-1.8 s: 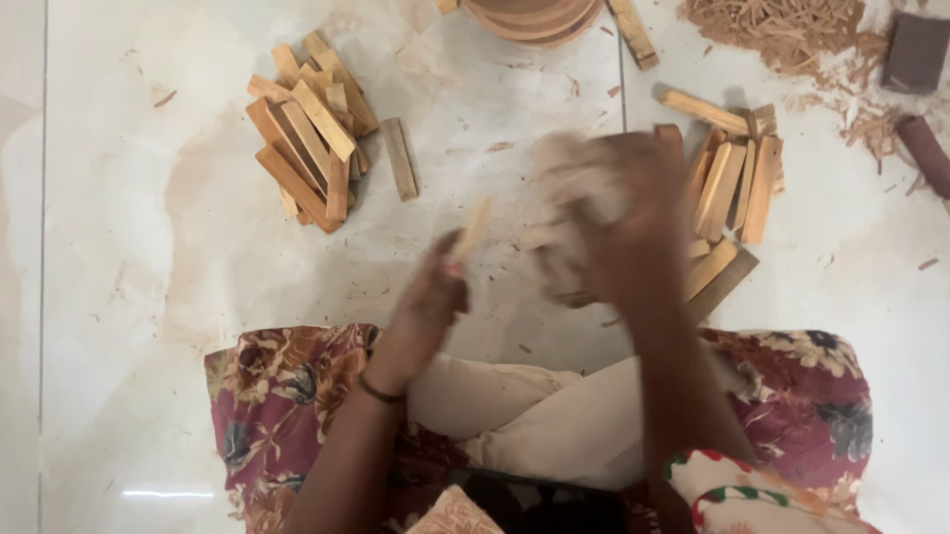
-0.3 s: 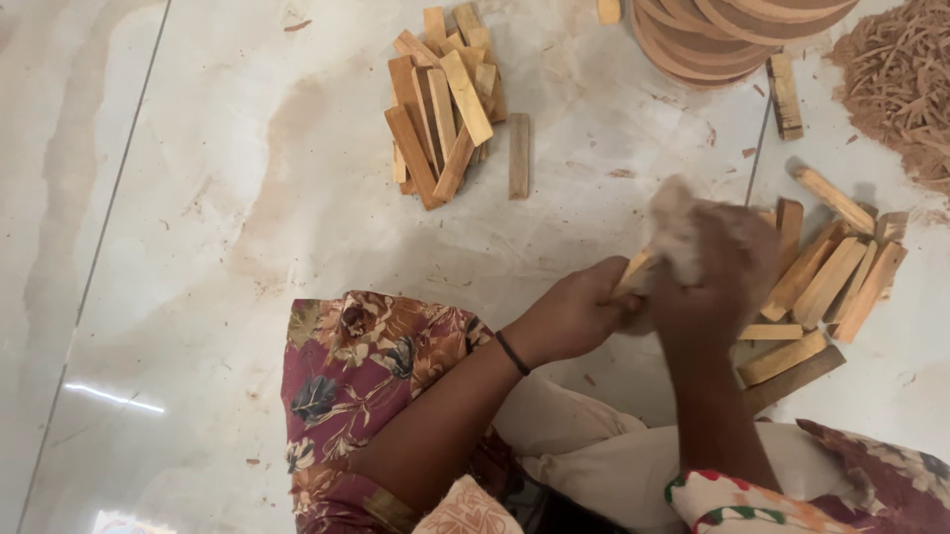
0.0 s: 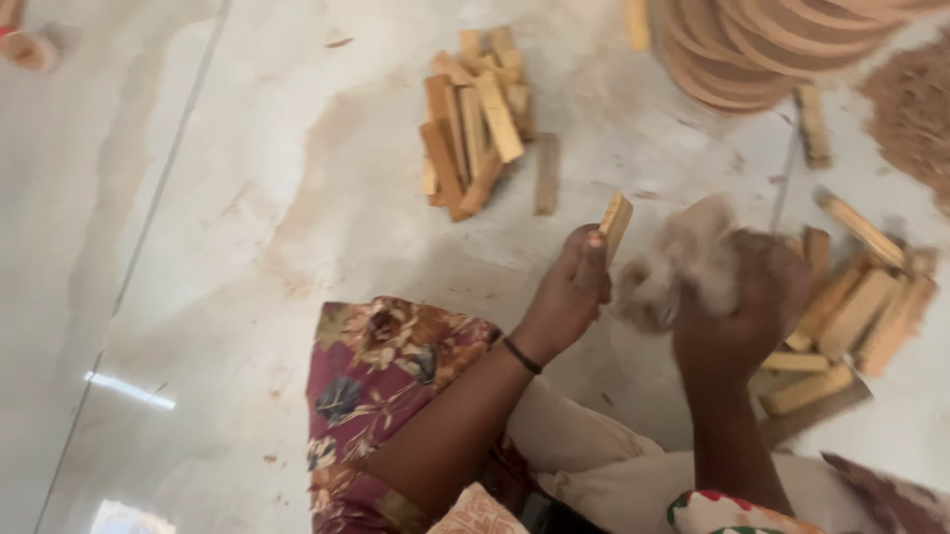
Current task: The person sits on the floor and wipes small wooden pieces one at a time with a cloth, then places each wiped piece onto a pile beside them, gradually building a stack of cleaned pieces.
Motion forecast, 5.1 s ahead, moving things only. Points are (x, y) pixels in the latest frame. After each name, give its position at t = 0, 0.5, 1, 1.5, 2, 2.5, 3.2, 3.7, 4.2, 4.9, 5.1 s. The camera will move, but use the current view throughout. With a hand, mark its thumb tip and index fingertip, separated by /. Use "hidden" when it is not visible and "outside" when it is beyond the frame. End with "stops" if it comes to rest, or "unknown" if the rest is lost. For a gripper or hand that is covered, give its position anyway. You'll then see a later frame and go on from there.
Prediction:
beige wiping cloth: (683, 264) (624, 266) (733, 267) (829, 265) (926, 286) (778, 291) (648, 302) (708, 279) (770, 290) (662, 278) (738, 281)
pale tan wooden stick: (613, 228) (580, 201) (549, 177) (458, 155) stops
light yellow wooden stick: (791, 360) (791, 360) (791, 360) (791, 360) (801, 367) (646, 277) (686, 242) (679, 268) (688, 272) (674, 283) (671, 285)
left hand: (603, 245)/(623, 250) (591, 255)/(630, 267) (531, 203)/(529, 187) (519, 189)/(509, 162) (705, 365)/(722, 356) (572, 270)/(574, 276) (652, 318)/(651, 271) (634, 318)/(662, 291) (612, 313)/(652, 286) (602, 298)/(607, 292) (596, 292)/(605, 287)
right hand: (689, 272)/(716, 247) (633, 276)/(650, 254) (753, 246)/(790, 224) (858, 268)/(911, 250) outside (827, 254)/(855, 224) (643, 345)/(624, 294) (659, 316)/(675, 269) (754, 277)/(775, 242) (656, 325)/(653, 276) (713, 319)/(722, 265)

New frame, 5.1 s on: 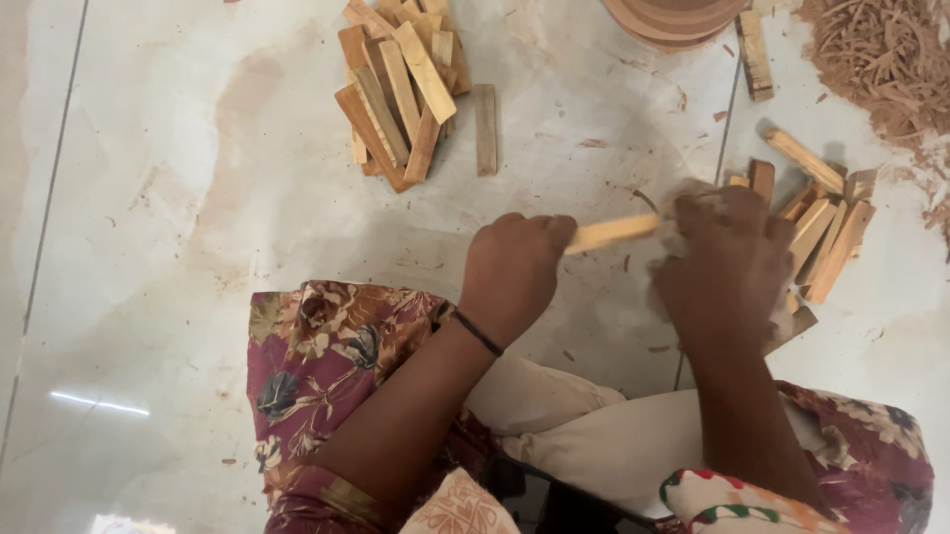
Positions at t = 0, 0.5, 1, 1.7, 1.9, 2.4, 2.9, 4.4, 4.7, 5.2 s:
beige wiping cloth: (686, 223) (696, 212) (704, 225) (888, 249) (921, 223) (896, 213) (578, 232) (653, 202) (644, 214) (876, 203)
light yellow wooden stick: (609, 233) (615, 241) (607, 191) (414, 90) stops
tan wooden stick: (705, 326) (705, 326) (705, 326) (705, 326) (701, 297) (661, 264) hidden (577, 214) (406, 102) (446, 134)
left hand: (547, 248)/(555, 242) (583, 284)/(605, 269) (558, 230)/(556, 220) (580, 267)/(588, 248) (687, 335)/(673, 326) (613, 288)/(609, 271) (559, 235)/(577, 233) (548, 250)/(563, 223) (445, 144)/(424, 114) (565, 222)/(565, 203)
right hand: (664, 263)/(669, 207) (655, 252)/(685, 192) (694, 242)/(708, 211) (946, 263)/(943, 241) (941, 245)/outside (887, 216)/outside (568, 250)/(569, 205) (634, 244)/(650, 178) (652, 224)/(673, 175) (829, 232)/(898, 202)

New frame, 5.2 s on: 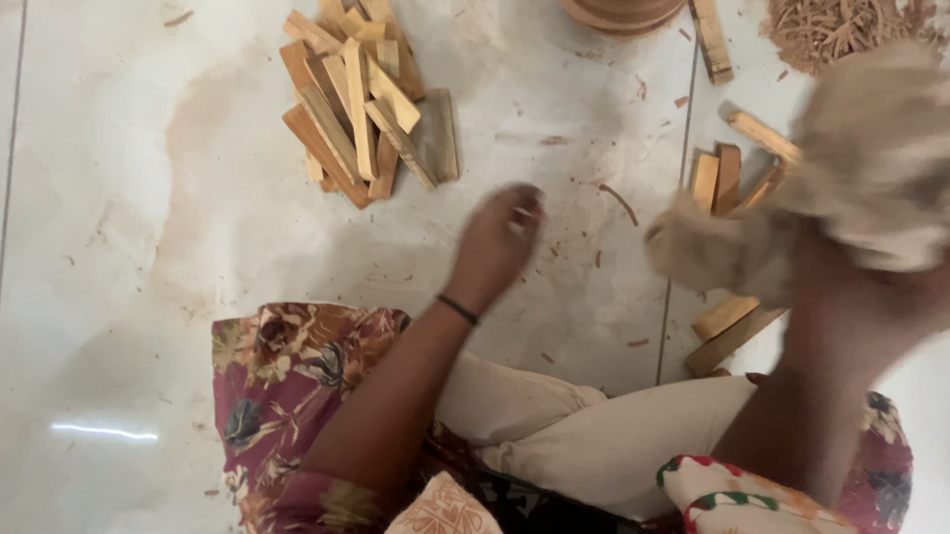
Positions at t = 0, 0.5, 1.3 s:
beige wiping cloth: (831, 178) (708, 187) (621, 175)
golden wooden stick: (724, 316) (641, 292) (500, 251)
left hand: (536, 219)/(535, 200) (732, 349)/(725, 313) (470, 259)/(464, 216)
right hand: (788, 211)/(851, 176) (691, 202)/(764, 149) (622, 203)/(685, 143)

